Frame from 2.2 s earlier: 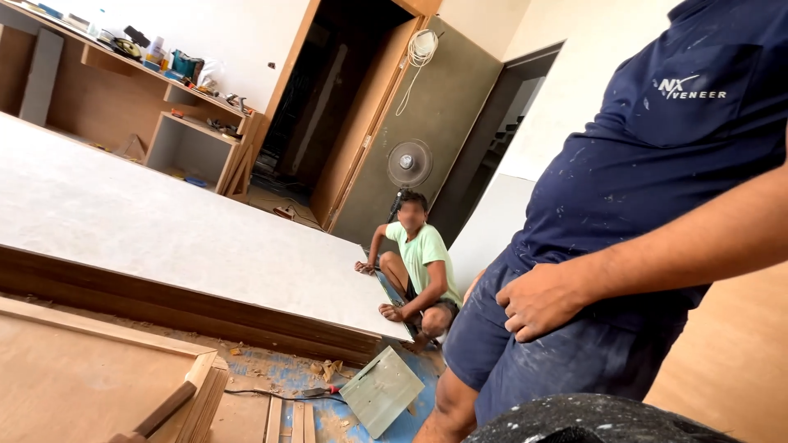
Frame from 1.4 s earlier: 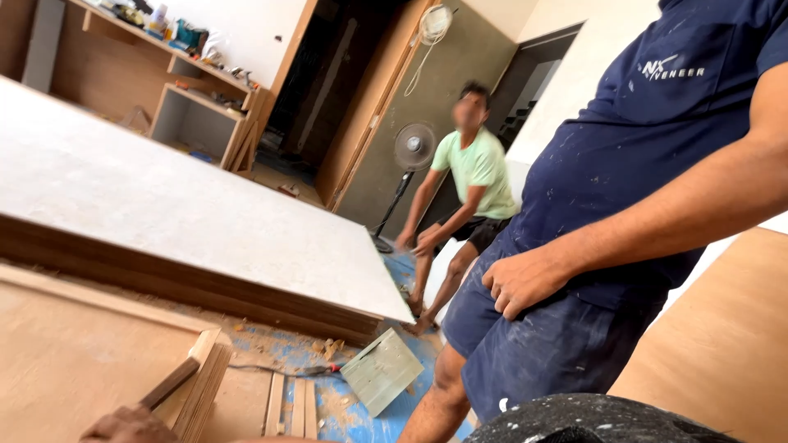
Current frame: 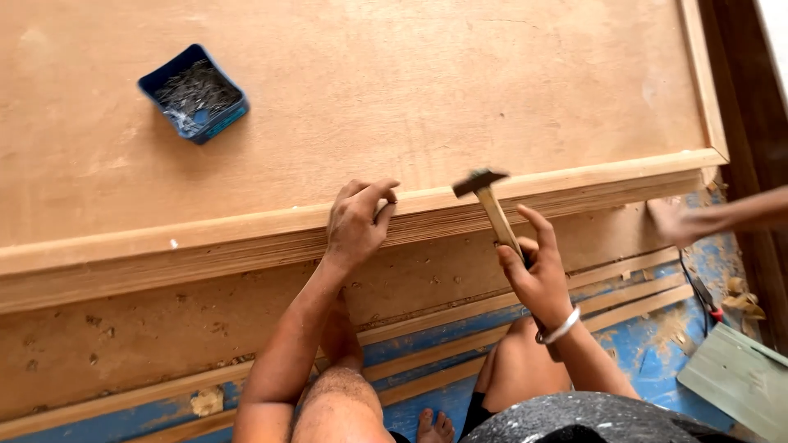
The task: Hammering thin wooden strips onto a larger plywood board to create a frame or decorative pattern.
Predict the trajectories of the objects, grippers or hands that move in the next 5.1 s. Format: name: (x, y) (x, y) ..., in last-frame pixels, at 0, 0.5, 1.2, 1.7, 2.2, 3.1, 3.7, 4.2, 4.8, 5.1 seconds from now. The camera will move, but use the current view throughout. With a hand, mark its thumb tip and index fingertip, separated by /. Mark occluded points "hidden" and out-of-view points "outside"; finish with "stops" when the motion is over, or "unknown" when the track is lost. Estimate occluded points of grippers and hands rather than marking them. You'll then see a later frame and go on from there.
wooden-handled hammer: (512, 250) (485, 248) (476, 253) (473, 252) (487, 252) (534, 255) (476, 253) (471, 252) (514, 269) (513, 262)
left hand: (392, 204)/(397, 187) (396, 203)/(399, 188) (396, 204)/(396, 188) (389, 205)/(390, 183) (379, 214)/(374, 204) (377, 216)/(376, 212) stops
right hand: (505, 250)/(527, 205) (474, 259)/(477, 228) (466, 267)/(465, 235) (465, 265)/(462, 233) (479, 266)/(480, 235) (517, 266)/(545, 253) (484, 265)/(492, 250) (468, 266)/(466, 238) (499, 272)/(514, 257) (492, 261)/(496, 242)

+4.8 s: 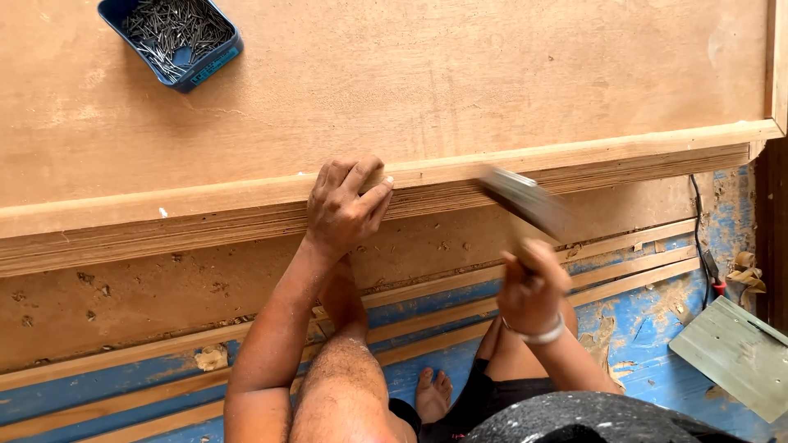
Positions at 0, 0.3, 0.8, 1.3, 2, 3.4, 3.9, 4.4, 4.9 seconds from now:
wooden-handled hammer: (529, 256) (531, 249) (499, 236) (504, 237) (500, 230) (507, 218) (500, 214) (492, 216) (479, 214)
small steel nail: hidden hidden hidden hidden hidden hidden (268, 74) (345, 149) (338, 148)
left hand: (391, 187)/(387, 182) (389, 186)/(386, 180) (390, 186)/(387, 181) (390, 185)/(382, 179) (305, 67)/(295, 40) (276, 4)/(279, 5) (263, 78)/(271, 70) (335, 154)/(340, 153) (329, 154)/(331, 148)
right hand: (512, 256)/(533, 243) (507, 244)/(517, 225) (496, 240)/(498, 215) (492, 244)/(487, 202) (490, 241)/(489, 194) (495, 231)/(501, 188) (494, 229)/(499, 189) (481, 224)/(490, 186) (461, 223)/(479, 183)

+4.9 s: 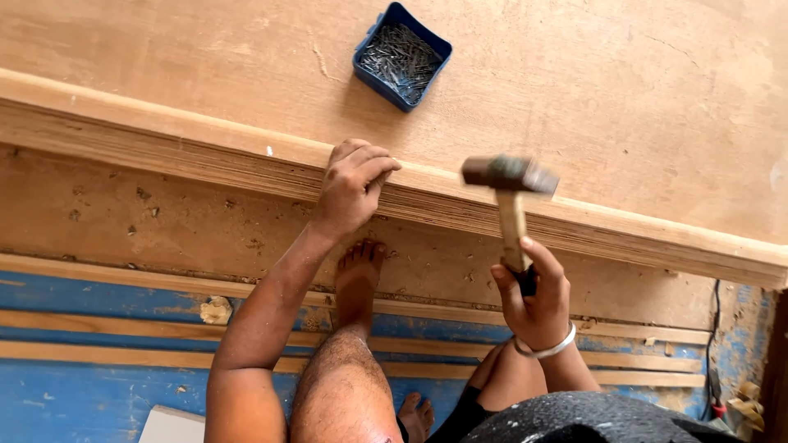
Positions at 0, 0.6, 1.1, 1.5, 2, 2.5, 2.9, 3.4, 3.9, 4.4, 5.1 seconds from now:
wooden-handled hammer: (518, 258) (474, 235) (481, 241) (485, 242) (480, 236) (479, 230) (478, 222) (511, 234) (483, 228) (486, 224) (707, 215)
left hand: (392, 171)/(396, 167) (398, 176)/(395, 156) (399, 177)/(396, 158) (372, 182)/(371, 163) (372, 174)/(373, 162) (371, 173)/(373, 162) (369, 175)/(371, 164) (368, 174)/(369, 164) (367, 176)/(369, 165) (368, 176)/(369, 166) (398, 197)/(392, 166)
right hand: (498, 263)/(527, 231) (464, 245)/(462, 214) (471, 249)/(478, 222) (476, 252)/(477, 220) (474, 249)/(478, 219) (472, 243)/(468, 211) (474, 234)/(470, 205) (486, 237)/(495, 216) (493, 240)/(506, 224) (479, 237)/(473, 208) (708, 223)/(683, 196)

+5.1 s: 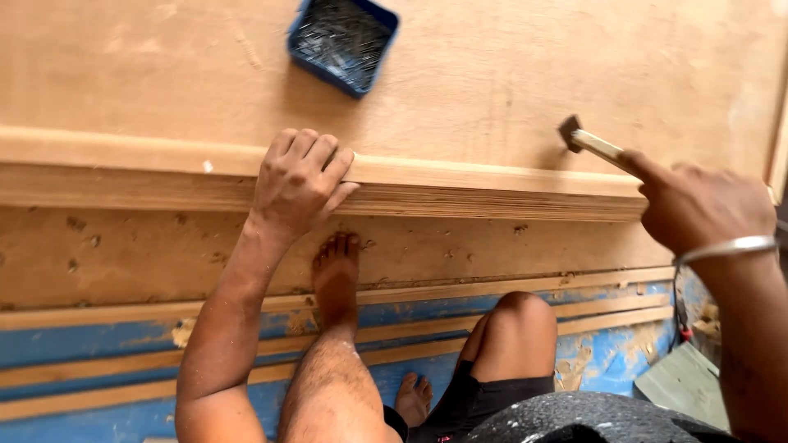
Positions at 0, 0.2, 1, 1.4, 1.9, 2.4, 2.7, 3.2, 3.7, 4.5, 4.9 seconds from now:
wooden-handled hammer: (659, 176) (659, 182) (640, 193) (638, 192) (645, 183) (656, 181) (645, 193) (632, 203) (457, 194) (334, 156) (344, 155)
small steel nail: hidden hidden hidden hidden (375, 46) (230, 119) (218, 120) (235, 108) (230, 104) stops
left hand: (356, 188)/(346, 155) (400, 190)/(389, 161) (344, 54)/(349, 59) (357, 52)/(363, 55) (371, 46)/(375, 39) (230, 112)/(229, 106) (221, 123)/(214, 105) (241, 110)/(236, 102) (239, 111)/(227, 95) (237, 110)/(216, 85) (236, 113)/(213, 81)
right hand: (660, 184)/(636, 158) (652, 180)/(620, 158) (642, 193)/(610, 171) (642, 194)/(610, 169) (651, 191)/(623, 169) (653, 194)/(632, 169) (644, 214)/(636, 178) (621, 217)/(632, 184) (453, 210)/(455, 174) (334, 172)/(318, 142) (347, 171)/(326, 141)

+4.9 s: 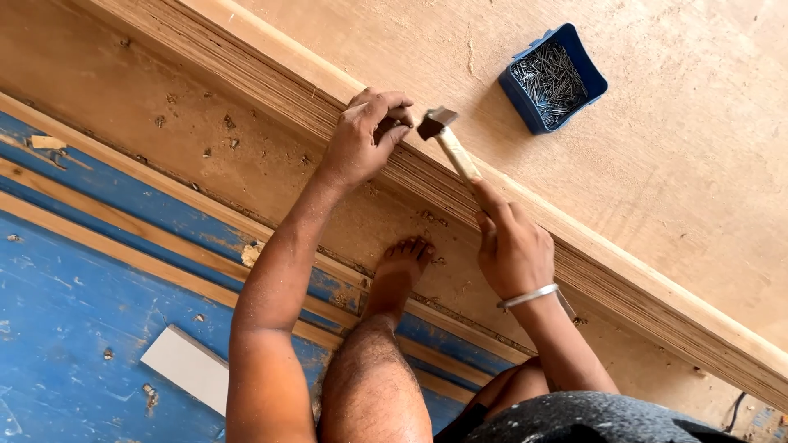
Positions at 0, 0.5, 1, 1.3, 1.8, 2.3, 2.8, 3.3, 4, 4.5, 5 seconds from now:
wooden-handled hammer: (488, 199) (501, 227) (532, 218) (552, 213) (494, 200) (484, 185) (497, 195) (489, 192) (509, 195) (485, 183) (644, 259)
left hand: (408, 130)/(407, 101) (378, 130)/(378, 113) (379, 120)/(375, 112) (387, 120)/(380, 107) (390, 121)/(377, 109) (383, 111)/(377, 108) (384, 111)/(379, 108) (388, 117)/(381, 110) (390, 122)/(382, 113) (393, 126)/(383, 114) (396, 143)/(379, 111)
right hand: (482, 213)/(480, 183) (491, 240)/(495, 207) (516, 236)/(529, 203) (540, 221)/(559, 191) (485, 210)/(490, 179) (476, 198)/(472, 172) (479, 203)/(484, 179) (487, 208)/(495, 188) (497, 199)/(518, 178) (479, 201)/(474, 171) (631, 269)/(616, 233)

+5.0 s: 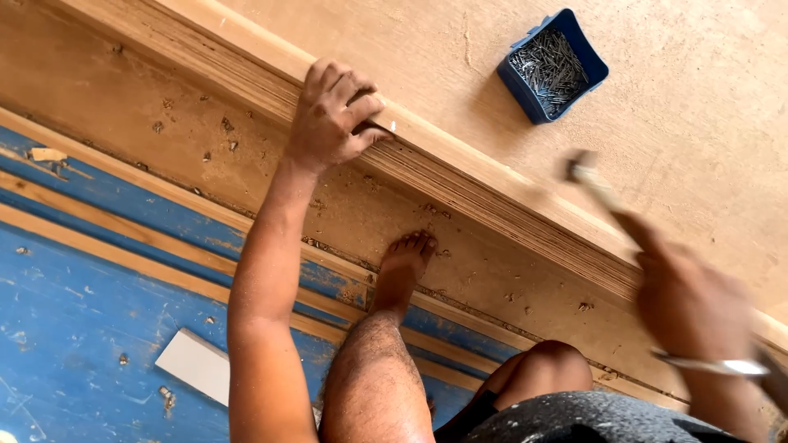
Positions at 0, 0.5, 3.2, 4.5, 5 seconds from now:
wooden-handled hammer: (653, 246) (751, 278) (527, 177) (555, 126) (549, 123)
blue plastic box of nails: (553, 66) (553, 66) hidden outside outside
left hand: (396, 137)/(377, 105) (456, 191)/(448, 155) (461, 83)/(447, 31) (403, 13)/(399, 4) outside
right hand: (639, 257)/(623, 220) (748, 296)/(721, 253) (519, 171)/(524, 165) (539, 102)/(548, 100) (549, 94)/(547, 97)

